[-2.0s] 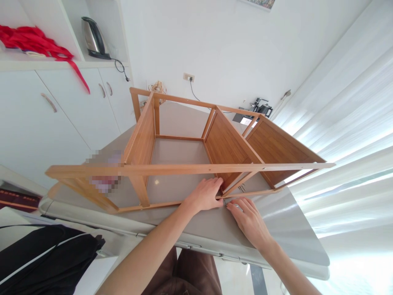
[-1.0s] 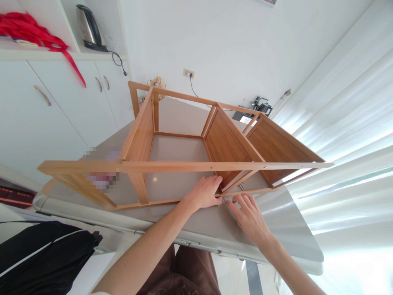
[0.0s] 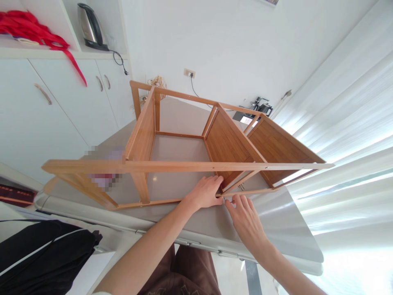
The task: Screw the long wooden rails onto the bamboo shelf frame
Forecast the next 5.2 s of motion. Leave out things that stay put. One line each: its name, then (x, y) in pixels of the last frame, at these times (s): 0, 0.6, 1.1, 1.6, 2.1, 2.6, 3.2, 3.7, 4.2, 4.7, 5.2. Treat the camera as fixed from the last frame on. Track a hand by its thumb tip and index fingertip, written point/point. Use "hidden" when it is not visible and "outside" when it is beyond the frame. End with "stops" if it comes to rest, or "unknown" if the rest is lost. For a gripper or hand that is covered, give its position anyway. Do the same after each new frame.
small metal hex key: (225, 200) (225, 201) (227, 202) (227, 202) (239, 207) (233, 205) (230, 203) stops
right hand: (236, 207)/(228, 206) (235, 206)/(230, 208) (232, 205)/(228, 204) (232, 206)/(228, 204) (239, 210)/(235, 207) (234, 207)/(232, 202) (232, 206)/(229, 207) (231, 206)/(227, 204) (229, 207)/(226, 205) (229, 205)/(227, 204) (230, 201)/(231, 204)

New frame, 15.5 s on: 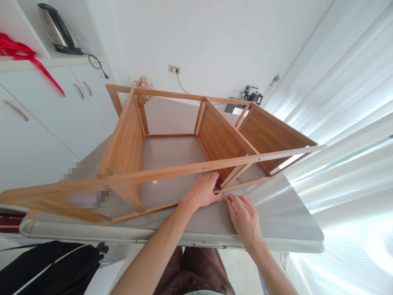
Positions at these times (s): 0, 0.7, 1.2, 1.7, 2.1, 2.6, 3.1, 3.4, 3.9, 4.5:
right hand: (229, 200)/(226, 200) (228, 198)/(227, 201) (230, 192)/(231, 192) (230, 193)/(231, 199) (230, 196)/(231, 199) (228, 199)/(226, 200) (230, 192)/(229, 199) (230, 196)/(231, 201) (227, 199)/(227, 200) (227, 199)/(227, 199)

